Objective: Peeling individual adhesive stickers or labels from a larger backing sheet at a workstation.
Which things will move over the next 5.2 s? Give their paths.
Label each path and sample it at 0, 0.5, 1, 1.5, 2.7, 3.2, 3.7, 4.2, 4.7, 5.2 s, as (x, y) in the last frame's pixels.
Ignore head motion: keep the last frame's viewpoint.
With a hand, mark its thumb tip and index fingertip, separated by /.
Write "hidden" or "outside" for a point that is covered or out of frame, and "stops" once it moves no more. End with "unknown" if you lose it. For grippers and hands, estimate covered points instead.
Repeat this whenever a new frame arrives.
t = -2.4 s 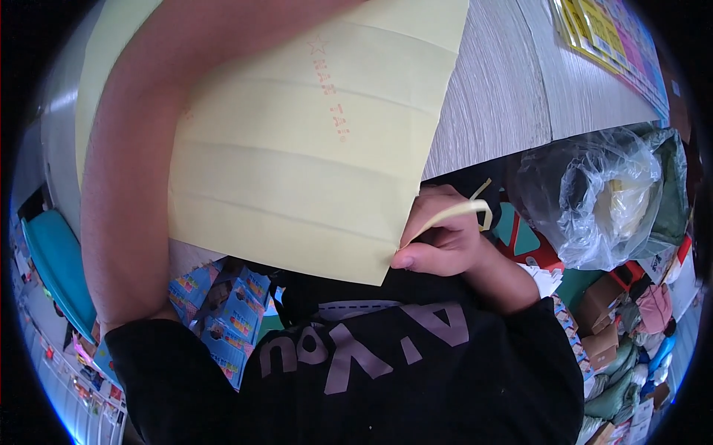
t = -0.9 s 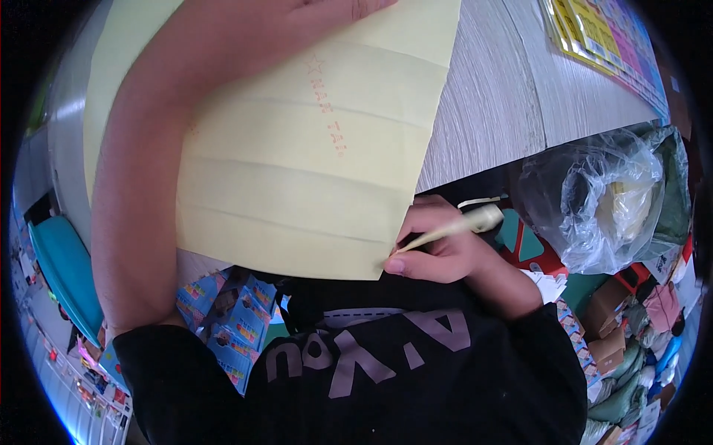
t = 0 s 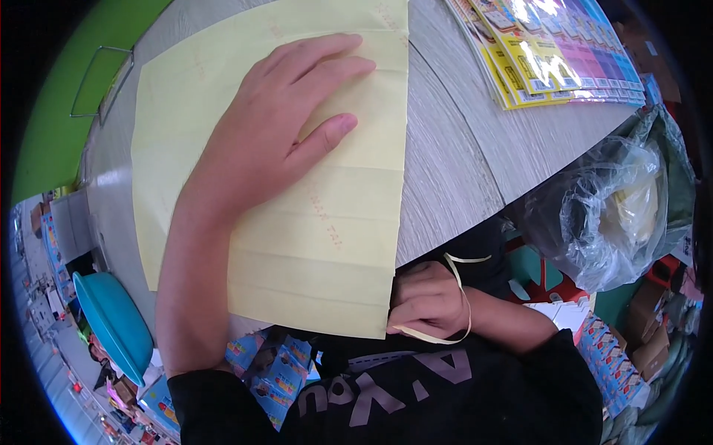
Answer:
yellow-backed sheet of colorful labels: (273, 167) (273, 170) (273, 173) (272, 162) (282, 173) (287, 191) (271, 175) (259, 177) (226, 209) (230, 195)
thin yellow paper strip: (468, 317) (433, 265) (422, 260) (467, 306) (483, 330) (537, 194) hidden hidden hidden hidden
right hand: (387, 324)/(392, 320) (393, 328)/(405, 309) (391, 335)/(393, 326) (390, 331)/(392, 330) (415, 321)/(415, 318) (528, 211)/(532, 209) (494, 251)/(500, 246) (478, 285)/(496, 268) (361, 147)/(343, 106) (228, 108)/(212, 84)

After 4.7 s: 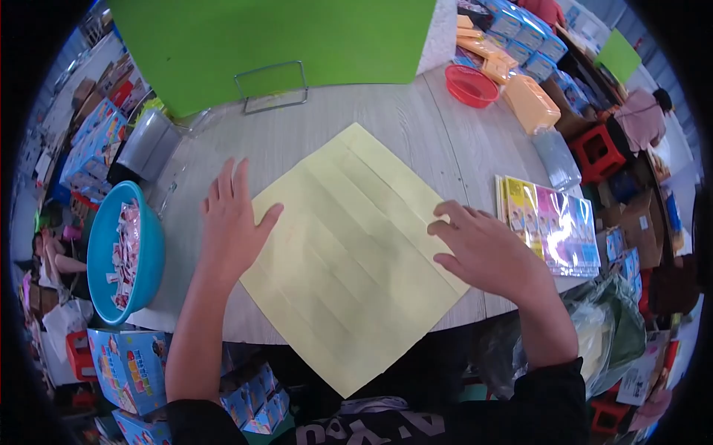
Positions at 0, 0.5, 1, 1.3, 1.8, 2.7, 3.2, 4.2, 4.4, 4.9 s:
yellow-backed sheet of colorful labels: (351, 254) (344, 247) (321, 217) (259, 90) (322, 182) (335, 253) (346, 254) (354, 256) (350, 251) (347, 250)
left hand: (278, 207)/(249, 166) (281, 222)/(251, 185) (241, 173)/(233, 151) (164, 124)/(156, 118) (274, 305)/(281, 293) (353, 351)/(358, 344) (355, 353)/(363, 346) (369, 334)/(355, 323) (368, 325)/(363, 308) (366, 334)/(354, 314)
right hand: (440, 261)/(438, 239) (386, 205)/(379, 183) (344, 111)/(336, 89) (363, 7)/outside (433, 264)/(427, 257) (415, 343)/(409, 325) (420, 344)/(410, 332) (404, 326)/(396, 307) (398, 329)/(391, 311) (417, 340)/(414, 320)

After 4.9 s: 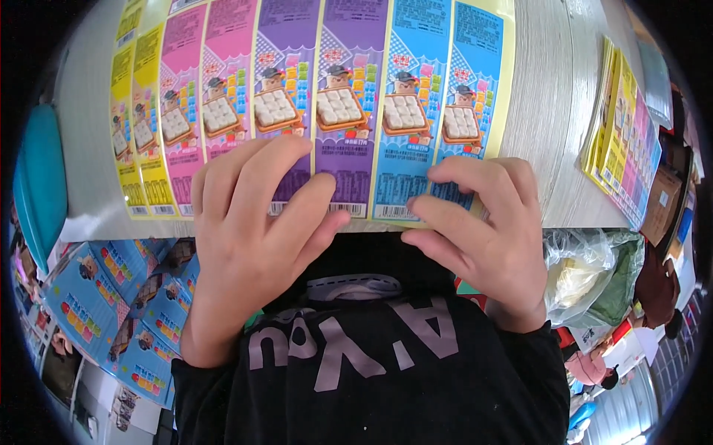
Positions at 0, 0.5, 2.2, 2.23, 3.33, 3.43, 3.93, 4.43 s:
yellow-backed sheet of colorful labels: (312, 50) (319, 31) (307, 13) (308, 12) (302, 20) (303, 19) (303, 20) (294, 45)
left hand: (337, 218)/(315, 181) (380, 225)/(347, 179) (317, 243)/(305, 215) (317, 244)/(306, 217) (279, 236)/(283, 211) (278, 235)/(285, 211) (265, 230)/(277, 206) (231, 239)/(209, 232)
right hand: (424, 238)/(428, 208) (433, 241)/(426, 215) (390, 224)/(395, 190) (390, 223)/(396, 189) (348, 228)/(352, 193) (344, 226)/(351, 188) (306, 225)/(325, 176) (311, 229)/(332, 167)

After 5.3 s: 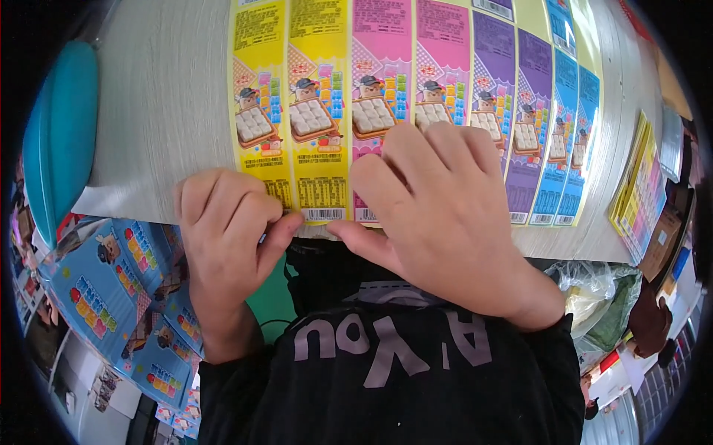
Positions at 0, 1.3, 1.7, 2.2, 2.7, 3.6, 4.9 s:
yellow-backed sheet of colorful labels: (435, 56) (430, 70) (431, 66) (434, 60) (437, 61) (443, 68) (464, 47)
left hand: (300, 217)/(267, 219) (307, 243)/(313, 234) (302, 235)/(292, 221) (320, 243)/(296, 217) (290, 223)/(291, 215) (291, 222)/(273, 218) (241, 221)/(228, 205)
right hand: (348, 226)/(375, 185) (352, 216)/(369, 181) (352, 217)/(370, 184) (335, 219)/(348, 181) (381, 214)/(377, 193) (519, 225)/(531, 204) (569, 239)/(572, 220)

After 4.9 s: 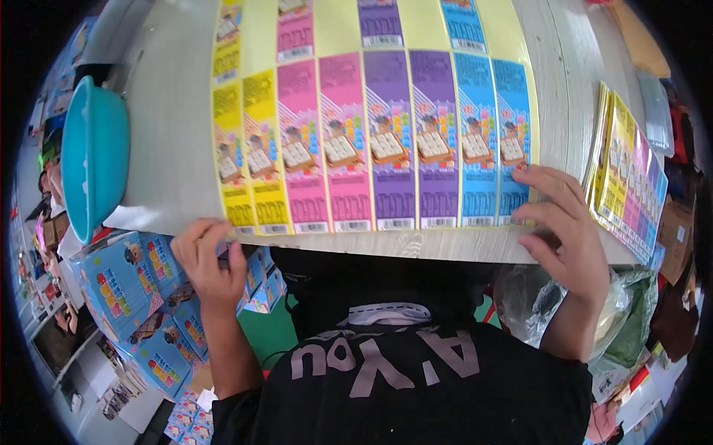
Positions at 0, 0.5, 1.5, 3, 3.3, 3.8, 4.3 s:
yellow-backed sheet of colorful labels: (368, 83) (338, 75) hidden hidden hidden hidden hidden
left hand: (231, 240)/(220, 227) (248, 250)/(241, 246) unknown
right hand: (530, 241)/(525, 218) (501, 236)/(508, 223) (285, 349)/(439, 43) unknown

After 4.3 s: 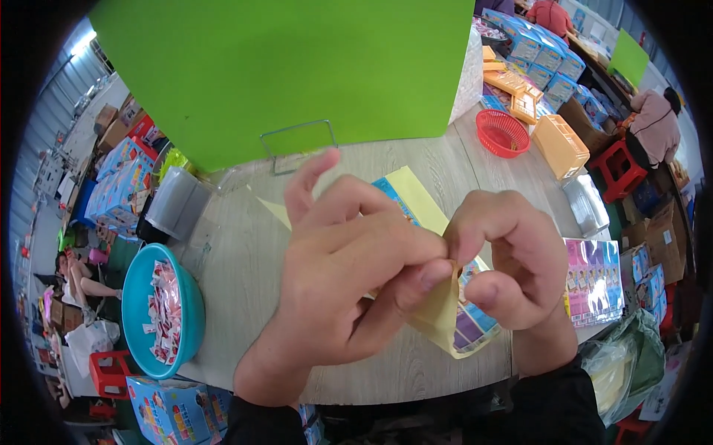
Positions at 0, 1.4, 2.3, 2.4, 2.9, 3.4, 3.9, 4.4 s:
yellow-backed sheet of colorful labels: (429, 267) (425, 281) (418, 267) (415, 267) (412, 295) (404, 321) (369, 283) (382, 317)
thin yellow paper strip: hidden (447, 278) (449, 276) (436, 293) (436, 304) (459, 311) (461, 299) (474, 379)
left hand: (454, 272)/(408, 267) (434, 262)/(392, 252) (412, 235)/(396, 234) (412, 234)/(392, 234) (394, 235)/(377, 233) (412, 277)/(387, 243) (429, 239)/(424, 236) (442, 308)/(442, 276)
right hand: (444, 286)/(456, 258) (438, 316)/(446, 277) (425, 323)/(443, 290) (425, 319)/(441, 294) (415, 306)/(429, 298) (407, 329)/(418, 318) (406, 321)/(409, 308) (407, 362)/(415, 353)

